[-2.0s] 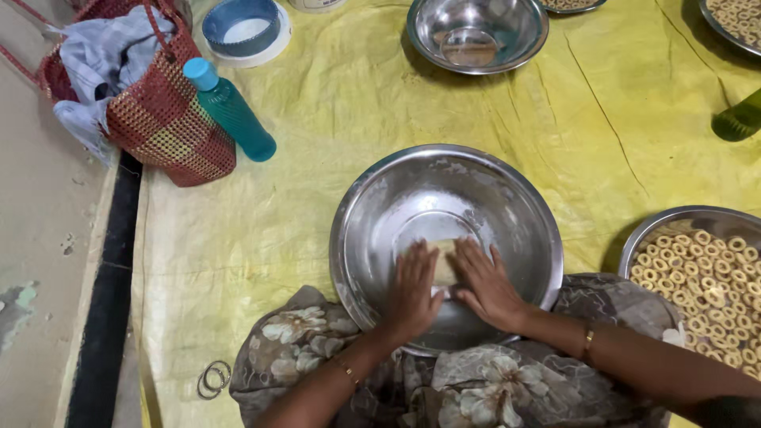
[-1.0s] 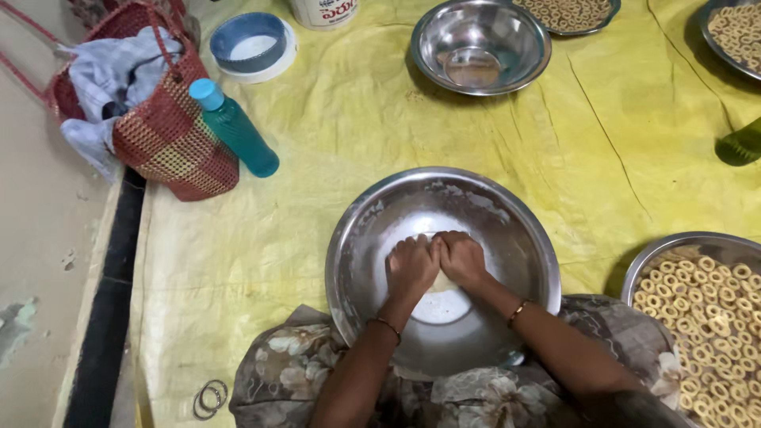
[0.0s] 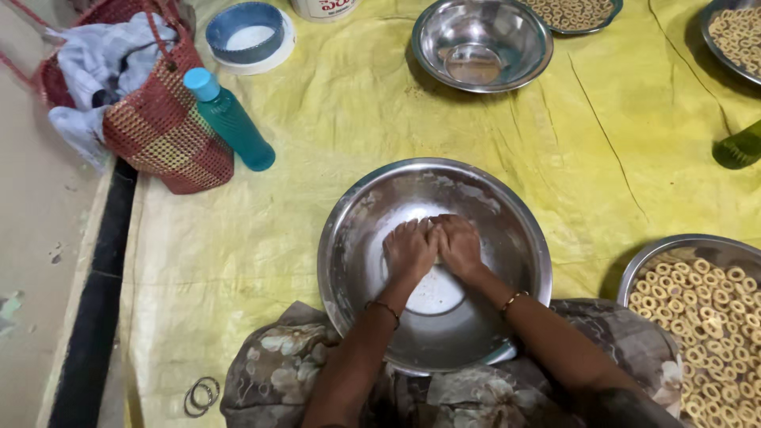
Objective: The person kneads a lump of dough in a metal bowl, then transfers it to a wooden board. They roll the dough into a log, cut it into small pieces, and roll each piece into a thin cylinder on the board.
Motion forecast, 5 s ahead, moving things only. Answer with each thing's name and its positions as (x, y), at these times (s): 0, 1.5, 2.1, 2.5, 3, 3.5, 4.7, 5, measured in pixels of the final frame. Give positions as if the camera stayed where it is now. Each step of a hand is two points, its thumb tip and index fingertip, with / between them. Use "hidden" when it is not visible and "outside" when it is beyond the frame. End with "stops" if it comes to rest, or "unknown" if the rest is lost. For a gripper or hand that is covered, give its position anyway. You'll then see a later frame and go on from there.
large steel mixing bowl: (434, 264) (444, 263) (449, 265) (449, 264) (450, 265) (450, 265) (447, 259) (447, 259)
large lump of dough: (433, 244) (422, 232) (437, 275) (439, 276) (432, 256) (434, 284) (429, 280) (429, 259)
left hand: (434, 232)/(424, 222) (350, 233)/(333, 236) (352, 239)/(332, 240) (354, 242)/(338, 243) (353, 241)/(338, 241) (354, 241)/(337, 240) (351, 250)/(325, 230) (350, 250)/(325, 229)
right hand: (438, 227)/(433, 220) (403, 206)/(411, 167) (428, 324)/(429, 279) (410, 296)/(408, 251) (403, 249)/(414, 204) (405, 314)/(407, 271) (403, 313)/(395, 265) (407, 274)/(398, 235)

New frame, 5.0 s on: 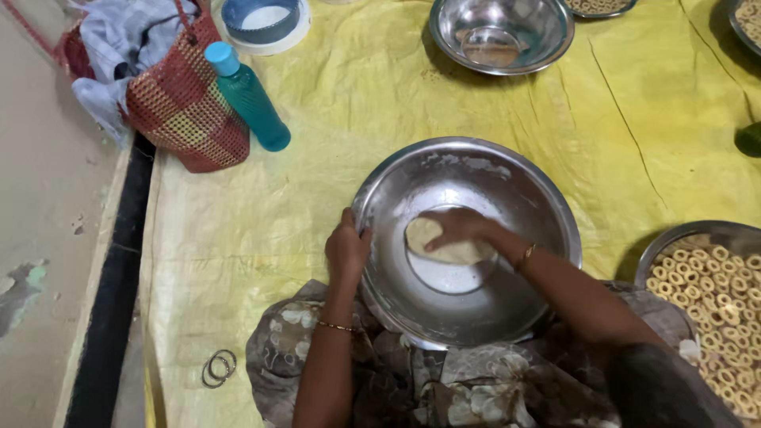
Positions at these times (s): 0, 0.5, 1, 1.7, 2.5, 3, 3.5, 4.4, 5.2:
large lump of dough: (448, 240) (438, 241) (449, 229) (456, 274) (450, 222) (453, 263) (447, 257) (454, 208) (476, 245)
left hand: (370, 229)/(346, 209) (439, 241)/(406, 205) (450, 204)/(429, 224) (468, 328)/(454, 274) (459, 219)/(441, 190) (465, 315)/(461, 246) (489, 306)/(484, 242) (469, 229)/(450, 188) (444, 248)/(452, 214)
right hand: (426, 254)/(418, 216) (449, 246)/(452, 215) (456, 197)/(454, 208) (483, 319)/(477, 277) (446, 210)/(456, 191) (465, 294)/(467, 246) (479, 247)/(490, 211) (493, 217)/(495, 201) (509, 199)/(501, 176)

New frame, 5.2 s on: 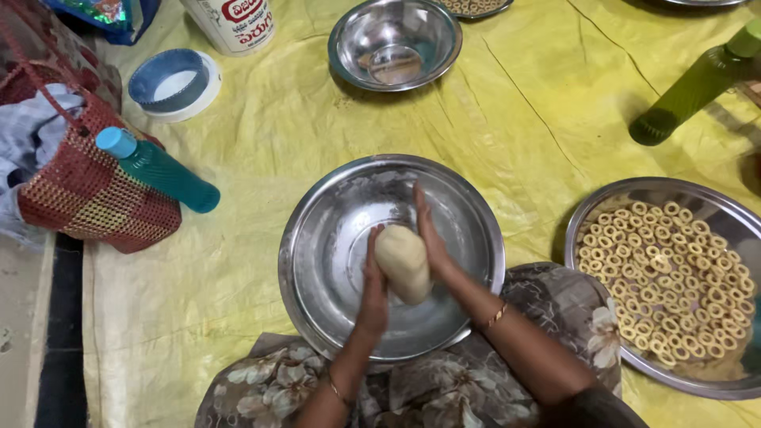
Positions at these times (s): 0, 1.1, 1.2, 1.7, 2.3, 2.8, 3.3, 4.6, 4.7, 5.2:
large lump of dough: (402, 262) (361, 275) (361, 273) (370, 273) (362, 273) (343, 279) (397, 239) (391, 224) (395, 230) (391, 254)
steel plate of dough rings: (672, 285) (672, 285) (672, 285) (631, 233) (522, 142) stops
left hand: (367, 274)/(374, 237) (303, 273)/(331, 249) (302, 275)/(329, 250) (309, 276)/(336, 249) (303, 274)/(329, 248) (271, 275)/(305, 246) (411, 246)/(395, 232) (392, 239)/(366, 207) (400, 265)/(381, 222) (409, 275)/(375, 234)
right hand: (421, 211)/(415, 188) (737, 309)/outside (747, 342)/outside (662, 302)/(701, 294) (571, 203)/(580, 193) (396, 213)/(389, 205) (426, 196)/(422, 188) (402, 237)/(415, 211) (402, 238)/(418, 222) (400, 233)/(410, 221)

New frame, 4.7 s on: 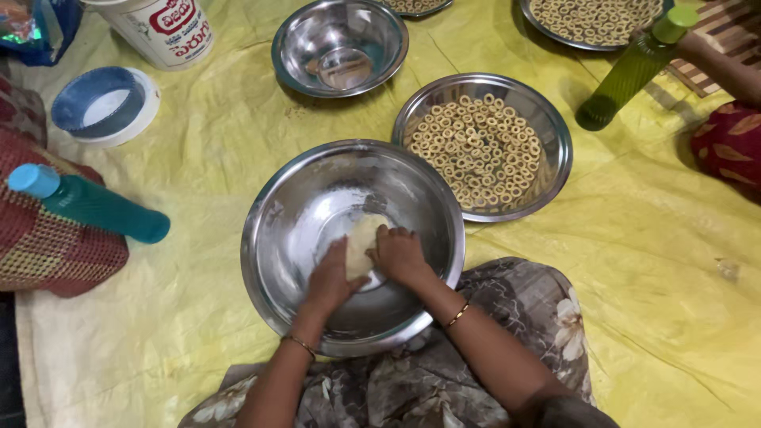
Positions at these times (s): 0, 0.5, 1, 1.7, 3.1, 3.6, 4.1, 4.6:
large lump of dough: (360, 245) (358, 270) (348, 241) (345, 241) (348, 293) (344, 281) (325, 277) (315, 342)
left hand: (368, 281)/(345, 237) (378, 290)/(340, 251) (365, 247)/(336, 220) (366, 224)/(332, 207) (398, 301)/(364, 258) (367, 313)/(348, 251) (336, 272)/(337, 261) (335, 334)/(348, 315)
right hand: (368, 252)/(383, 234) (365, 248)/(375, 235) (375, 232)/(381, 230) (382, 217)/(385, 207) (379, 224)/(383, 211) (374, 232)/(377, 218) (359, 292)/(337, 244) (340, 317)/(312, 314)

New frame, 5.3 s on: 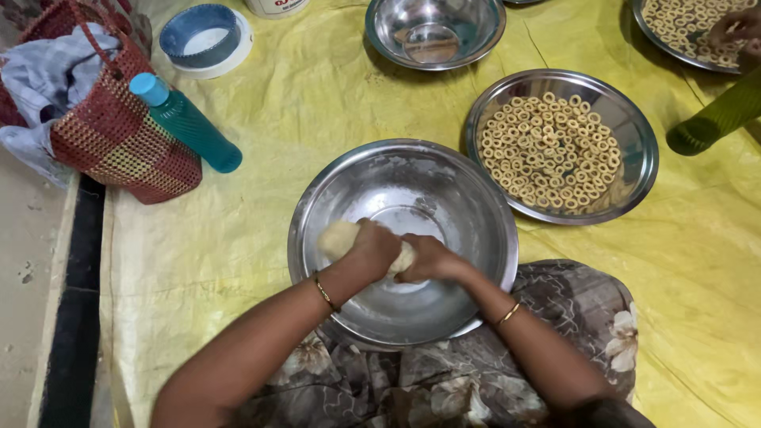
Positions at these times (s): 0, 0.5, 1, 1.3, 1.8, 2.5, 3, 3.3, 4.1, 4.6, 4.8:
large steel mixing bowl: (403, 244) (403, 244) (403, 244) (412, 234) (351, 160) (324, 111) stops
large lump of dough: (354, 244) (373, 217) (386, 251) (395, 245) (354, 177) (321, 132) stops
small piece of dough: hidden (447, 218) (446, 212) (453, 201) (499, 167) (442, 190) (403, 224) (389, 225) stops
round dark wooden board: hidden hidden hidden hidden (412, 234) (410, 233) (376, 234) (383, 232) stops
left hand: (381, 265)/(384, 251) (392, 238)/(361, 189) (321, 240)/(294, 231) (325, 263)/(328, 259) (310, 216)/(306, 221) (372, 222)/(361, 228) (346, 230)/(328, 234) (345, 235)/(328, 230) (398, 239)/(399, 238) (392, 239)/(369, 210) (394, 244)/(374, 213)
right hand: (401, 279)/(397, 247) (435, 240)/(448, 200) (433, 233)/(450, 192) (436, 216)/(454, 181) (475, 173)/(508, 151) (425, 202)/(449, 171) (395, 239)/(400, 203) (380, 265)/(378, 223) (382, 240)/(398, 199) (397, 217)/(418, 185) (405, 215)/(422, 188)

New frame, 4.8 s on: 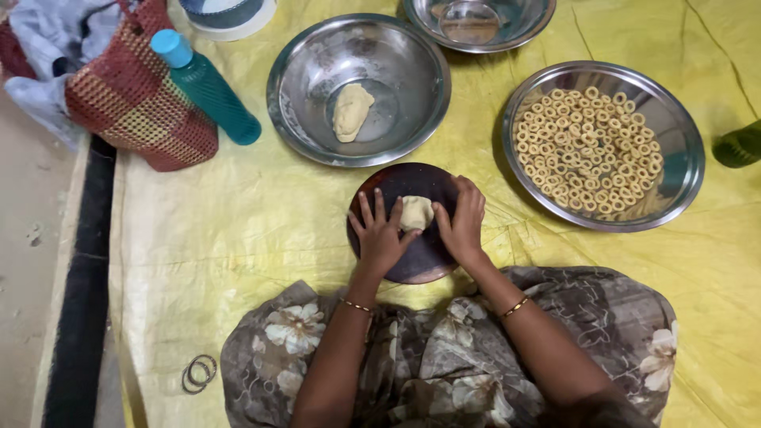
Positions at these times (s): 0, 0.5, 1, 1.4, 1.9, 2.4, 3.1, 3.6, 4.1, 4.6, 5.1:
small piece of dough: (415, 213) (408, 216) (412, 228) (425, 183) (426, 233) (410, 192) (421, 230) (401, 207) (412, 237) (396, 211) (408, 243)
left hand: (419, 232)/(400, 199) (367, 218)/(352, 207) (375, 211)/(352, 201) (380, 214)/(356, 200) (355, 216)/(346, 211) (363, 209)/(349, 209) (372, 212)/(354, 198) (451, 192)/(422, 157) (463, 277)/(439, 228) (449, 189)/(411, 158) (465, 285)/(445, 234)
right hand: (436, 204)/(457, 177) (387, 220)/(396, 185) (400, 238)/(418, 202) (418, 137)/(449, 106) (389, 269)/(401, 226) (388, 169)/(400, 132) (401, 264)/(409, 226) (496, 188)/(498, 178) (504, 184)/(504, 175) stops

